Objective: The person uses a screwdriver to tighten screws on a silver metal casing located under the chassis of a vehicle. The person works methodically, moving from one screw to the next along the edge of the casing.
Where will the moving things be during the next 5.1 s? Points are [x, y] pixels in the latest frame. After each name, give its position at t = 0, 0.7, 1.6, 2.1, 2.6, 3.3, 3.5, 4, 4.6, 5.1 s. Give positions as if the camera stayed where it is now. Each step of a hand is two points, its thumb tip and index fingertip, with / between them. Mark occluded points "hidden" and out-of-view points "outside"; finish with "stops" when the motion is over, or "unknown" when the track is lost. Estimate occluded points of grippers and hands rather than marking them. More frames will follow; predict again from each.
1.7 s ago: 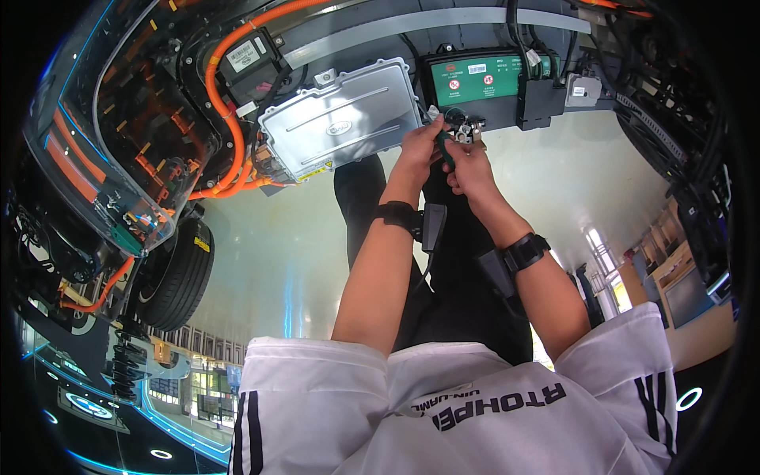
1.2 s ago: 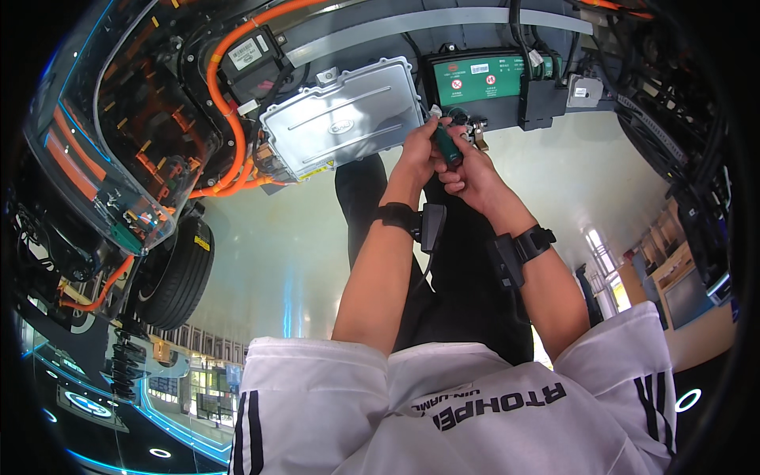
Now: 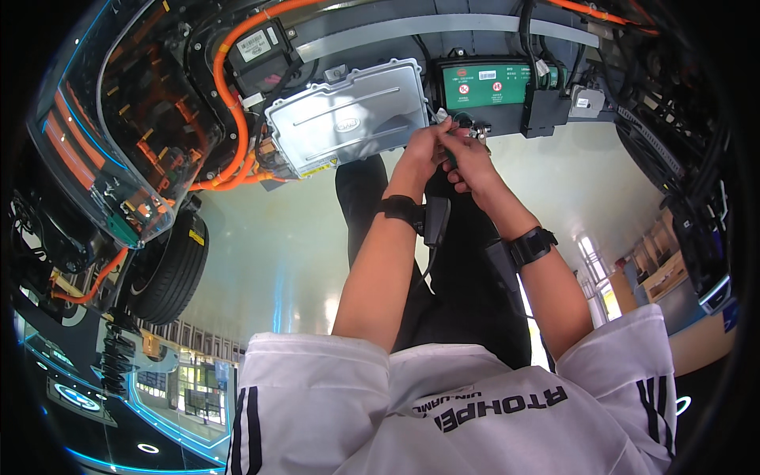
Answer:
green-handled screwdriver: [444, 138] [452, 131] [450, 126] [463, 117] [462, 118] [452, 125] [455, 121] [457, 119] [479, 125] [476, 123]
small silver screw: hidden hidden hidden hidden hidden hidden hidden hidden [434, 157] [428, 140]
left hand: [446, 117]/[457, 126] [447, 114]/[461, 123] [446, 114]/[453, 125] [338, 157]/[343, 154] [142, 215]/[138, 220] [138, 213]/[146, 216] [137, 211]/[144, 216] [136, 223]/[143, 222] [430, 159]/[426, 147] [418, 136]/[424, 131]
right hand: [454, 133]/[446, 151] [463, 130]/[456, 145] [453, 134]/[470, 141] [457, 128]/[468, 122] [459, 124]/[472, 118] [455, 129]/[464, 145] [454, 130]/[461, 142] [456, 131]/[467, 137] [466, 145]/[453, 145] [466, 134]/[452, 154]

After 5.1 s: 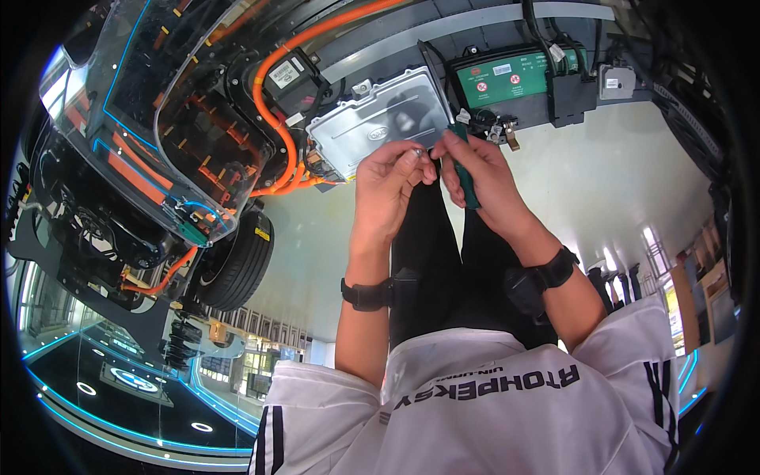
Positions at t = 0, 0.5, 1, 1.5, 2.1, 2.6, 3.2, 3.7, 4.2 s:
green-handled screwdriver: [456, 133] [472, 182] [478, 183] [482, 188] [470, 140] [459, 121] [455, 115] [452, 108] [459, 113]
small silver screw: [419, 153] [398, 144] [400, 149] [424, 122] [443, 101] [437, 88] hidden hidden hidden
left hand: [409, 151]/[417, 145] [390, 145]/[401, 137] [393, 147]/[405, 141] [408, 153]/[414, 151] [437, 96]/[445, 100] [430, 82]/[438, 86] [430, 79]/[437, 85] [443, 92]/[461, 101] [448, 95]/[466, 101]
right hand: [445, 145]/[439, 163] [474, 196]/[485, 199] [484, 199]/[498, 199] [487, 201]/[500, 205] [477, 155]/[486, 145] [462, 131]/[472, 121] [455, 125]/[467, 119] [458, 101]/[448, 103] [465, 111]/[452, 119]

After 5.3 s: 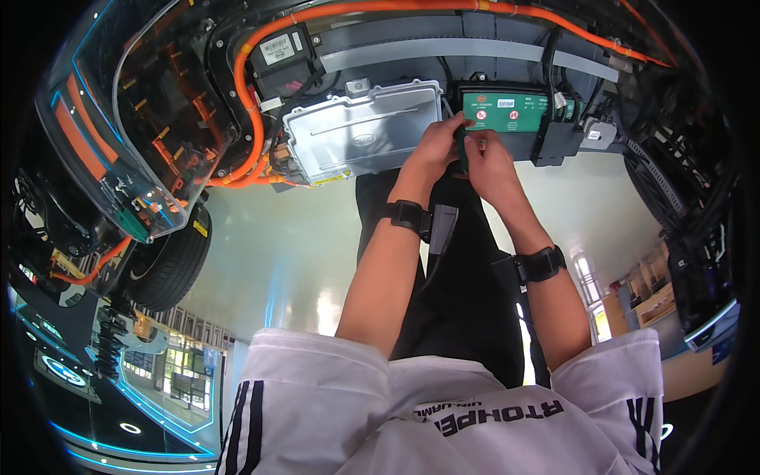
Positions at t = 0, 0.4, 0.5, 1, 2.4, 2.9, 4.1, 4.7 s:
green-handled screwdriver: [458, 131] [469, 122] stops
right hand: [466, 141]/[474, 143] [490, 127]/[480, 140] [492, 127]/[482, 144] [479, 132]/[477, 150] [471, 137]/[480, 141] [476, 129]/[491, 127] [467, 129]/[473, 141] [474, 133]/[478, 148]

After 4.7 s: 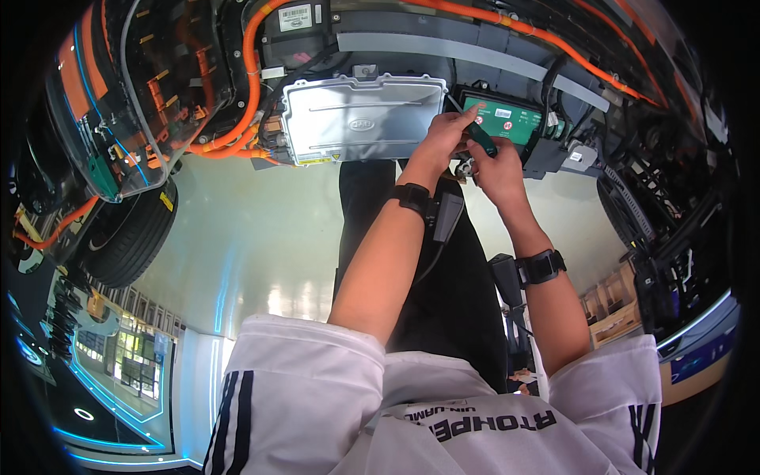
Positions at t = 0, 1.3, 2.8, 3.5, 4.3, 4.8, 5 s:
left hand: [470, 111]/[478, 121] [459, 105]/[476, 119] [469, 102]/[483, 116] [475, 123]/[464, 135] [467, 101]/[469, 113] [466, 100]/[476, 109] [468, 104]/[476, 112]
right hand: [477, 134]/[476, 149] [479, 138]/[466, 153] [484, 125]/[470, 149] [465, 153]/[489, 128] [456, 129]/[477, 118] [475, 122]/[479, 133] [476, 130]/[483, 129]

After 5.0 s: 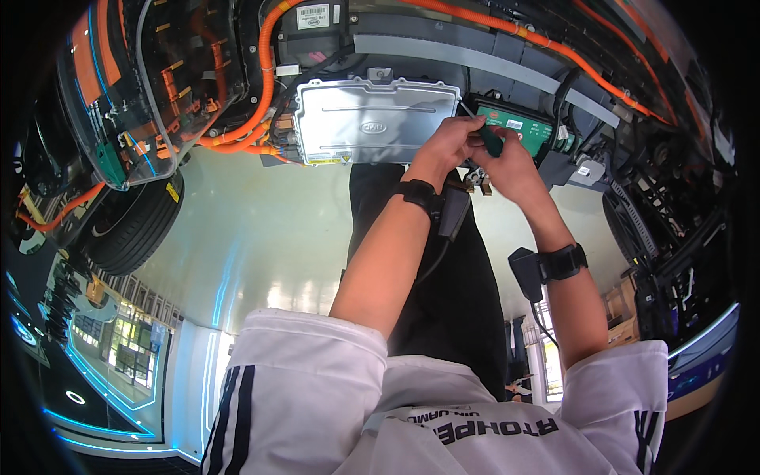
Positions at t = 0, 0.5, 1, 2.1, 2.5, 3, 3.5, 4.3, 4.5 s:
green-handled screwdriver: [483, 131] [481, 125] [489, 123] [476, 134] [457, 204] [457, 201] [464, 194] [473, 180] [475, 157]
small silver screw: hidden hidden hidden hidden hidden [422, 137] [434, 133] [440, 128] [445, 107]
left hand: [482, 113]/[489, 121] [319, 117]/[319, 114] [131, 147]/[126, 152] [396, 166]/[393, 161] [408, 143]/[409, 138] [418, 138]/[425, 133] [430, 131]/[433, 129] [433, 121]/[440, 120] [439, 103]/[447, 104]
right hand: [489, 139]/[496, 139] [483, 138]/[490, 134] [495, 136]/[503, 127] [475, 142]/[480, 143] [465, 222]/[470, 203] [464, 221]/[468, 201] [469, 214]/[469, 195] [479, 197]/[483, 183] [481, 178]/[489, 165]

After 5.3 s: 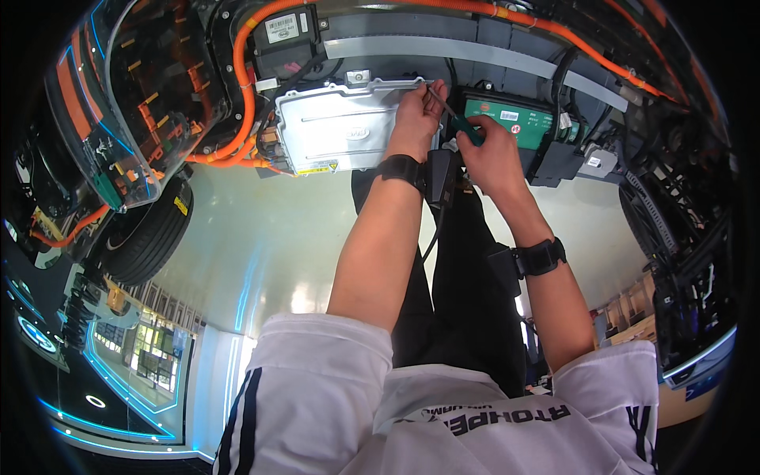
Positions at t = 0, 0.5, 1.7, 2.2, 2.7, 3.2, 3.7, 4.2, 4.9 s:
left hand: [419, 84]/[428, 84] [418, 83]/[426, 81] [453, 96]/[467, 98] [450, 87]/[464, 96] [438, 91]/[458, 94] [438, 93]/[464, 93] [441, 95]/[470, 100] [442, 90]/[466, 91] [440, 91]/[465, 94]
right hand: [464, 134]/[472, 123] [463, 115]/[472, 111] [455, 116]/[451, 126] [456, 107]/[451, 128] [447, 109]/[468, 123] [444, 122]/[471, 126] [443, 133]/[469, 127] [442, 131]/[471, 117] [453, 130]/[480, 119]

